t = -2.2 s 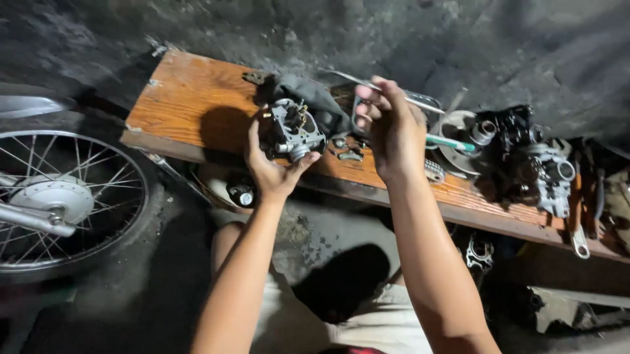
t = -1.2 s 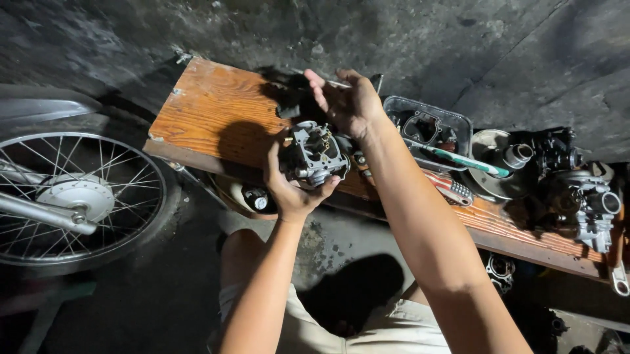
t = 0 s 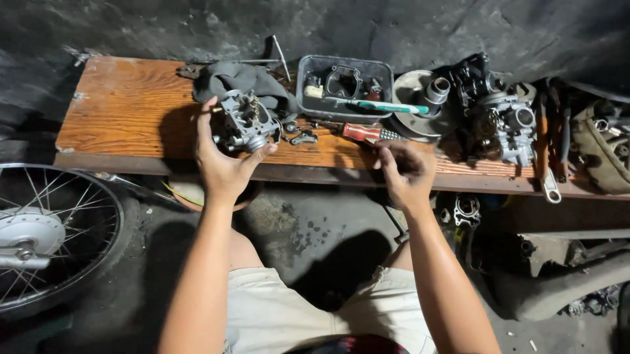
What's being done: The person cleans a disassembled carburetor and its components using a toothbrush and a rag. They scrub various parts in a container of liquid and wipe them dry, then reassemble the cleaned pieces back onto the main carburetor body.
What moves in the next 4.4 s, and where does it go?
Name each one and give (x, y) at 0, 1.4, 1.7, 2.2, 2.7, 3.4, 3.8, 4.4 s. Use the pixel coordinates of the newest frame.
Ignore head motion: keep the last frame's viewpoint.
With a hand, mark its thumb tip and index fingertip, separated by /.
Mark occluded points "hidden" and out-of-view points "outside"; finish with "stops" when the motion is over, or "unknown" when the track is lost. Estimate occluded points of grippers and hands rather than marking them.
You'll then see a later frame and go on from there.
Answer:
grey metal carburetor body: (245, 122) (215, 117) stops
dark grey rag: (248, 83) (248, 83) (248, 83) (227, 76) (273, 61) (222, 60) (240, 68) (240, 68)
green and white toothbrush: (377, 105) (377, 105) (377, 105) (377, 105) (377, 105) (377, 105) (391, 105) (416, 113)
left hand: (283, 144)/(219, 96) (252, 123)/(180, 91) (246, 117)/(186, 84) (264, 101)/(280, 93) (255, 64)/(252, 55) (285, 59)/(280, 44) (365, 104)/(375, 98) (396, 111)/(394, 112)
right hand: (380, 147)/(374, 144) (378, 147)/(372, 151) (380, 147)/(377, 144) (396, 143)/(392, 141) (394, 145)/(389, 143) (395, 144)/(390, 143) (430, 125)/(451, 111) (440, 126)/(435, 112)

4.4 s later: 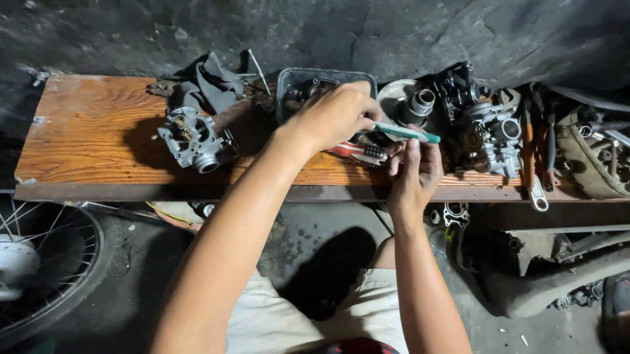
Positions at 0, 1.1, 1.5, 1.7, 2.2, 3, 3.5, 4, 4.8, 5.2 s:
green and white toothbrush: (392, 129) (405, 120) (386, 132) (384, 134) (379, 136) (360, 133) (368, 136) (366, 136) (369, 136) (359, 125)
reddish-brown carburetor float: hidden (352, 101) (320, 102) (304, 116) (311, 120) (308, 120) (309, 121) (297, 117) (307, 107) (295, 102)
left hand: (372, 125)/(371, 126) (355, 108)/(345, 109) (325, 123)/(319, 95) (315, 130)/(304, 95) (324, 138)/(310, 103) (319, 137)/(288, 91) (321, 128)/(309, 113) (319, 129)/(302, 118) (303, 116)/(302, 105) (290, 110)/(287, 95)
right hand: (418, 140)/(413, 125) (432, 148)/(431, 133) (425, 149)/(417, 138) (416, 148)/(411, 140) (414, 152)/(408, 138) (389, 159)/(385, 142) (402, 161)/(396, 143) (401, 164)/(395, 146) (397, 151)/(401, 132) (394, 153)/(447, 123)

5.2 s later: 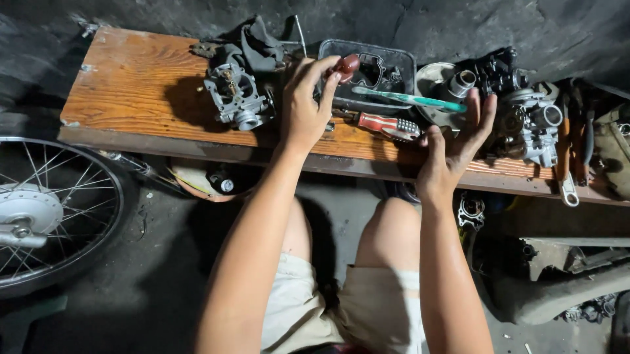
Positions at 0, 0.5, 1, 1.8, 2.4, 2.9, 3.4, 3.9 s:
reddish-brown carburetor float: (345, 67) (348, 71) (362, 75) (395, 133) (407, 132) (395, 128) (393, 125) (393, 107)
left hand: (338, 75)/(338, 59) (335, 77)/(336, 63) (348, 76)/(354, 64) (292, 103)/(307, 87) (330, 126)/(294, 79) (330, 117)/(282, 76) (334, 124)/(301, 78) (336, 127)/(300, 73)
right hand: (433, 128)/(494, 99) (441, 141)/(477, 118) (367, 86)/(379, 45) (400, 133)/(397, 122) (411, 129)/(413, 121) (399, 132)/(404, 118) (397, 123)/(401, 111) (393, 104)/(394, 94)

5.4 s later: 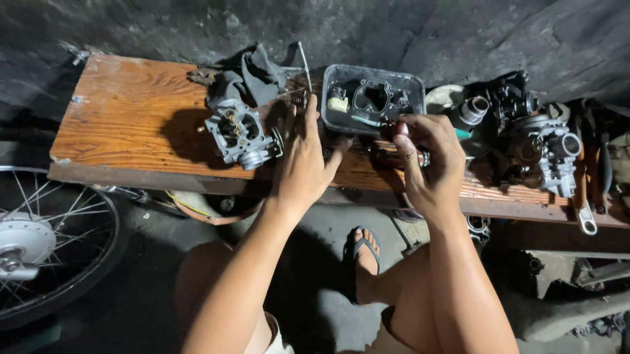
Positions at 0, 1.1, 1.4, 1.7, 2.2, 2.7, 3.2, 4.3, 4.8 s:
green and white toothbrush: (386, 126) (386, 126) (386, 126) (386, 126) (420, 128) (429, 120) (417, 110) stops
reddish-brown carburetor float: (395, 131) (373, 85) (371, 86) (314, 52) (320, 65) (362, 76) (402, 91) (426, 102) (431, 96)
left hand: (346, 145)/(313, 104) (360, 105)/(372, 56) (372, 108)/(385, 58) (347, 77)/(320, 23) (342, 89)/(329, 38) (378, 103)/(363, 56) (422, 110)/(407, 73) (357, 127)/(348, 116) (352, 101)/(355, 109)
right hand: (395, 134)/(400, 114) (383, 85)/(374, 69) (390, 81)/(397, 66) (453, 86)/(470, 60) (444, 144)/(452, 113) (468, 120)/(473, 100) (409, 125)/(416, 75) (423, 125)/(421, 79) (422, 118)/(429, 76)

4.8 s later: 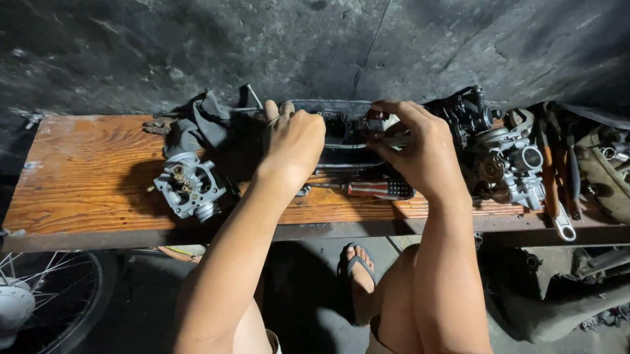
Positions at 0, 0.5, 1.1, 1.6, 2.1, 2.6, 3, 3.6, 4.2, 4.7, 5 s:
green and white toothbrush: (362, 146) (362, 146) (362, 146) (362, 146) (362, 146) (362, 146) (362, 146) (362, 146) (350, 154) (348, 144) (350, 142)
reddish-brown carburetor float: (375, 126) (370, 125) (367, 128) (369, 131) (369, 127) (364, 126) (358, 127) (379, 118) (374, 103) (367, 99) (385, 105)
small cream plastic part: hidden hidden hidden (320, 131) (333, 125) (331, 134) stops
left hand: (305, 133)/(312, 139) (296, 132)/(300, 139) (292, 126)/(298, 124) (321, 143)/(316, 116) (335, 138)/(335, 114) (317, 114)/(319, 111) (288, 141)/(291, 139) (334, 153)/(313, 173) (361, 190)/(337, 179) (371, 192)/(350, 182) (372, 189)/(349, 172)
right hand: (372, 148)/(369, 107) (368, 148)/(365, 109) (370, 153)/(363, 111) (373, 155)/(364, 115) (373, 153)/(367, 112) (362, 145)/(362, 109) (354, 150)/(356, 109) (376, 145)/(385, 98) (367, 125)/(382, 83) (360, 122)/(375, 78) (376, 130)/(394, 87)

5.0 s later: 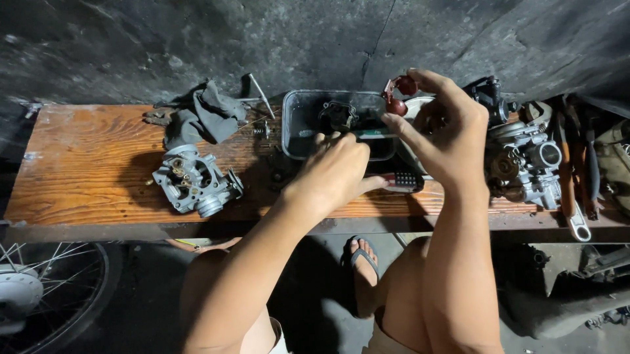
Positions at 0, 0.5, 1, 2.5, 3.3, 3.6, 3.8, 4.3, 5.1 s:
green and white toothbrush: (362, 134) (361, 135) (361, 134) (366, 137) (360, 135) (362, 143) (369, 144) (383, 136) (377, 156)
reddish-brown carburetor float: (399, 95) (389, 109) (386, 110) (331, 203) (326, 199) stops
left hand: (381, 184)/(357, 165) (381, 187)/(352, 168) (371, 189)/(345, 170) (334, 141)/(335, 142) (328, 138)/(333, 135) (317, 130)/(324, 129) (301, 135)/(314, 135) (317, 129)/(325, 124) (320, 130)/(324, 132)
right hand: (388, 122)/(409, 76) (382, 137)/(397, 88) (381, 138)/(392, 92) (335, 218)/(332, 191) (371, 143)/(369, 135) (383, 148)/(378, 144) (394, 151)/(391, 139) (398, 149)/(402, 132) (394, 161)/(393, 144)

